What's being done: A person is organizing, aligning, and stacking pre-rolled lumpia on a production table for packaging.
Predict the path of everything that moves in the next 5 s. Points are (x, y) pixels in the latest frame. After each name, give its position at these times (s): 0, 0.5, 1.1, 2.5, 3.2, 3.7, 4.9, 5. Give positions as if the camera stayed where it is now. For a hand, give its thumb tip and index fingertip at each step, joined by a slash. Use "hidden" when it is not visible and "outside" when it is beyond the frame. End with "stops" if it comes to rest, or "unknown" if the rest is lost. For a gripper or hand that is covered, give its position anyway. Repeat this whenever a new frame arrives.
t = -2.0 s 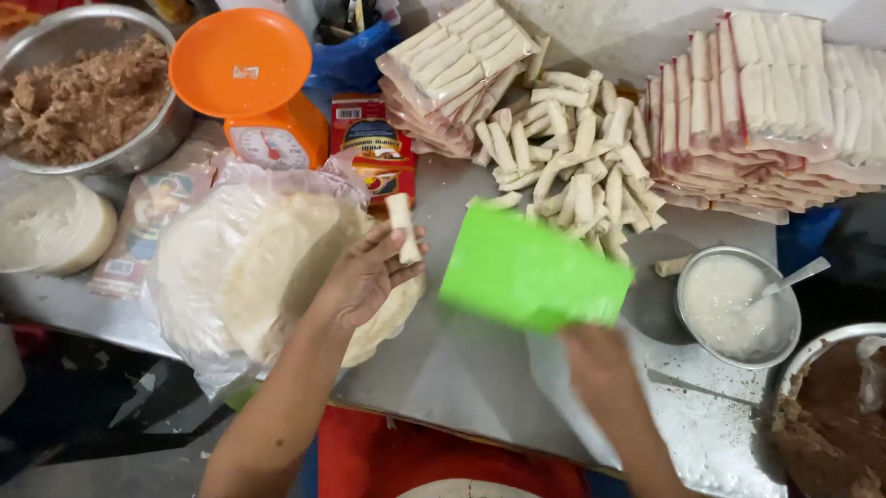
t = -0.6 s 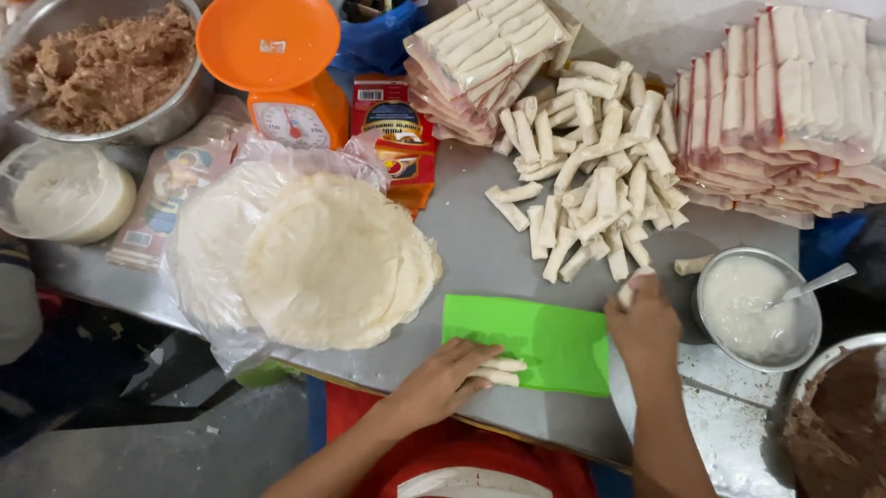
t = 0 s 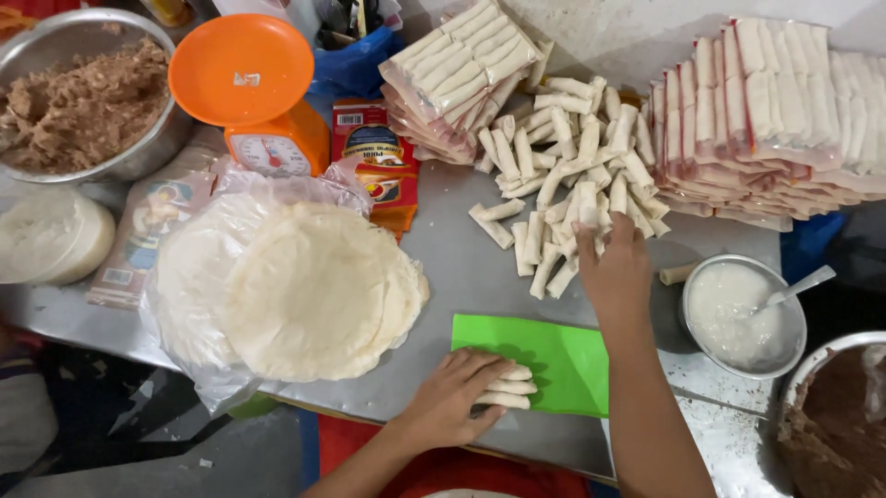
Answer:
left hand: (503, 408)/(512, 365) (507, 404)/(506, 368) (518, 419)/(507, 337) (493, 318)/(472, 267) (540, 359)/(551, 338) (543, 395)/(549, 366) (539, 285)/(531, 257) (527, 285)/(541, 257)
right hand: (580, 230)/(613, 216) (542, 372)/(510, 343) (546, 357)/(527, 322) (504, 319)/(517, 292) (560, 400)/(547, 381) (547, 284)/(575, 285) (575, 366)/(561, 346) (569, 368)/(547, 343)

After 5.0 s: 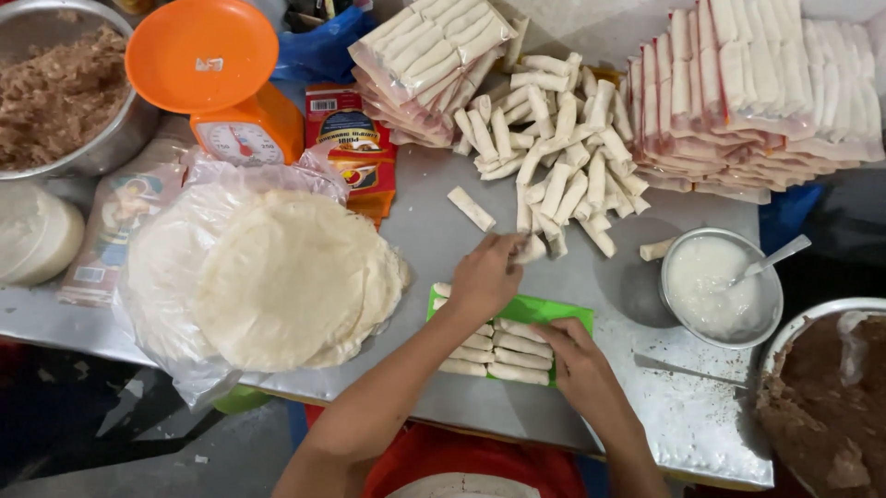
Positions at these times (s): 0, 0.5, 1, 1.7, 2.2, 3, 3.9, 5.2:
clear printed packaging bag: hidden hidden hidden hidden hidden hidden (507, 385) (410, 320)
lumpia roll: (472, 209) (472, 209) (554, 310) hidden hidden hidden (532, 312) hidden
left hand: (511, 269)/(524, 240) (551, 367)/(538, 309) (548, 392)/(538, 318) (507, 351)/(493, 291) (479, 320)/(461, 272) (356, 190)/(357, 186) (489, 355)/(472, 365) (437, 292)/(442, 270)
right hand: (554, 349)/(531, 325) (489, 232)/(494, 212) (578, 319)/(566, 303) (514, 333)/(506, 302) (505, 333)/(499, 302) (500, 335)/(503, 302) (539, 388)/(538, 393) (492, 396)/(492, 292)

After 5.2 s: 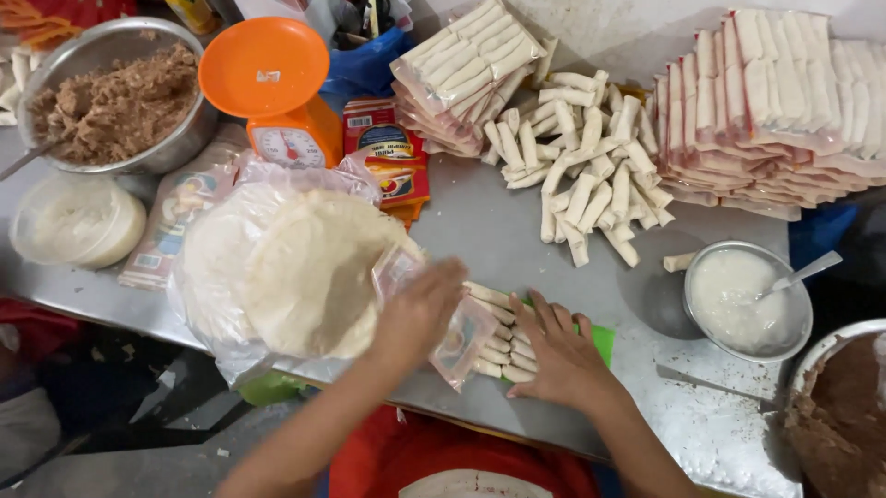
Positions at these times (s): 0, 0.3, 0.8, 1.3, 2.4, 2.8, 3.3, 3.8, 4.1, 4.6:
green plastic sheet: (530, 346) (573, 360) (578, 382) (556, 381) (596, 378) (720, 399) (528, 290) stops
clear printed packaging bag: (432, 318) (424, 308) (439, 304) (478, 301) (569, 389) (572, 391) (437, 245) (256, 28) (256, 48) (257, 69)
lumpia roll: (479, 365) (515, 356) (513, 370) hidden hidden hidden hidden hidden hidden hidden
left hand: (458, 292)/(465, 271) (452, 333)/(467, 316) (482, 320)/(493, 307) (508, 344)/(526, 340) (538, 397)/(552, 336) (574, 421)/(585, 391) (387, 213)/(410, 211) outside/(171, 18) (176, 27)/(176, 46) (134, 56)/(178, 68)
right hand: (508, 399)/(511, 297) (545, 395)/(570, 321) (545, 405)/(575, 360) (518, 404)/(560, 339) (646, 396)/(619, 360) (721, 348)/(709, 337) (561, 378)/(600, 348) (551, 394)/(576, 367) (555, 399)/(593, 371) (561, 409)/(610, 382)

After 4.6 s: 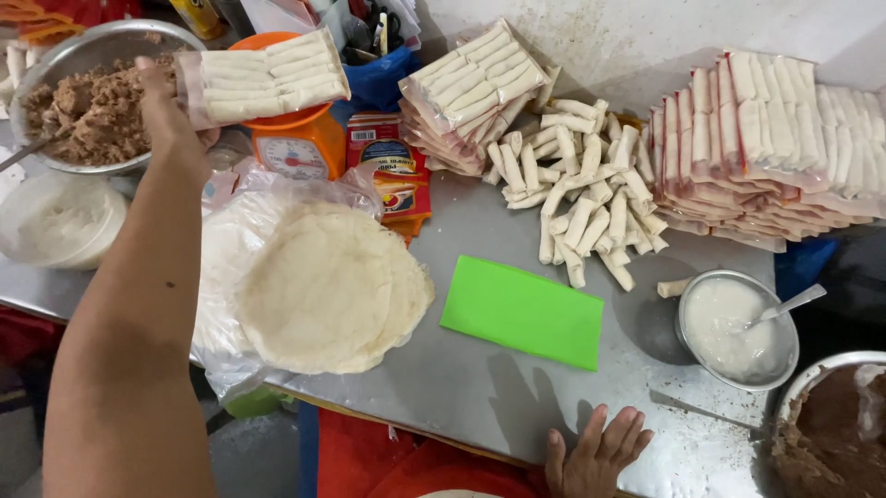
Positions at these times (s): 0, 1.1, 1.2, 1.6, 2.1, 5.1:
clear printed packaging bag: (263, 80) (269, 77) (269, 68) (406, 74) (487, 62) (484, 69)
pile of loose lumpia: (580, 187) (580, 187) (580, 187) (580, 187) (580, 187) (534, 259)
left hand: (141, 61)/(183, 75) (196, 75)/(198, 94) (185, 43)/(185, 68) outside (418, 70)/(430, 78) unknown
right hand: (553, 434)/(603, 407) (553, 427)/(593, 396) (552, 424)/(590, 395) (548, 426)/(581, 394) (543, 425)/(575, 392) (536, 164)/(550, 169)

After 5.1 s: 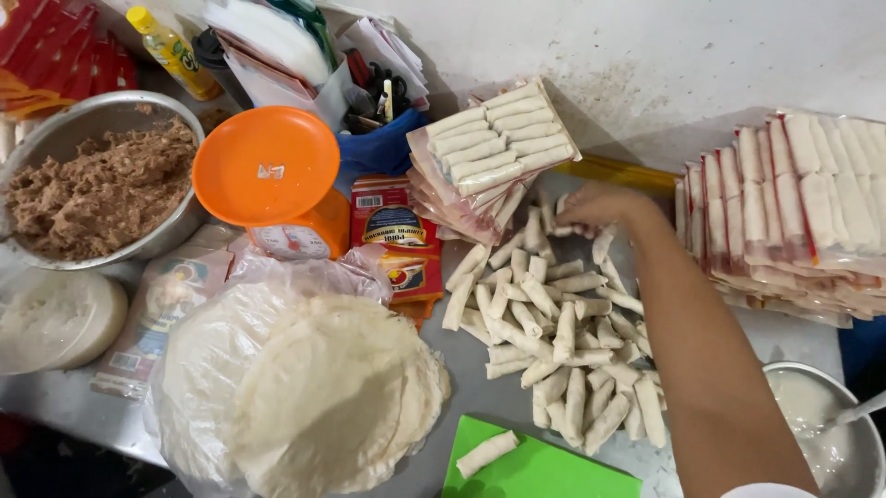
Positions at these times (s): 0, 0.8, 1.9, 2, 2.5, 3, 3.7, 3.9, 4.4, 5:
clear printed packaging bag: (496, 137) (496, 137) (496, 137) (496, 137) (496, 137) (496, 137) (496, 137) (496, 137) (583, 152) (699, 156)
small stack of packaged lumpia: (482, 170) (482, 170) (482, 170) (482, 170) (482, 170) (482, 170) (482, 170) (482, 170) (569, 179) (675, 192)
pile of loose lumpia: (556, 329) (570, 345) (561, 334) (561, 334) (569, 331) (556, 341) (549, 354) (572, 353) stops
right hand: (554, 220)/(570, 224) (545, 323)/(550, 337) (625, 298)/(631, 253) (625, 302)/(623, 257) (578, 404)/(572, 348) (595, 330)/(580, 291) (509, 279)/(500, 298) (568, 166)/(550, 184) (609, 136)/(599, 157) (627, 189)/(678, 134)

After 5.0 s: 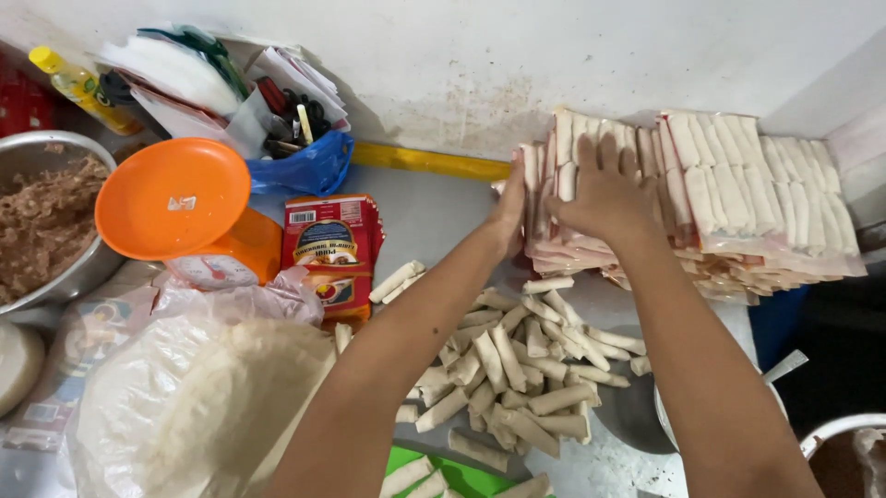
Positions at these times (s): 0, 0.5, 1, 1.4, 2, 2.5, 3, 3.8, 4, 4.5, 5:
green plastic sheet: (450, 480) (450, 480) (450, 480) (450, 480) (450, 480) outside (482, 490) outside stops
clear printed packaging bag: (598, 163) (595, 166) (599, 169) (604, 164) (608, 185) stops
lumpia roll: (406, 476) (406, 476) (406, 476) (406, 476) (406, 476) (404, 471) (438, 492) outside stops
lumpia roll: (428, 488) (428, 488) (428, 488) (428, 488) (428, 488) (418, 485) outside outside outside outside outside
left hand: (513, 142)/(546, 183) (507, 145)/(533, 166) (539, 152)/(527, 152) (541, 153)/(525, 167) (538, 218)/(522, 196) outside/(418, 445) outside/(457, 476) outside/(456, 496) outside/(454, 496) (390, 412)/(399, 388) outside/(453, 463)
right hand: (541, 198)/(585, 143) (559, 209)/(579, 144) (567, 195)/(598, 143) (576, 180)/(607, 142) (537, 276)/(541, 257) outside outside (503, 457)/(479, 435) (468, 387)/(454, 380) (472, 494)/(452, 475) (509, 439)/(500, 426)

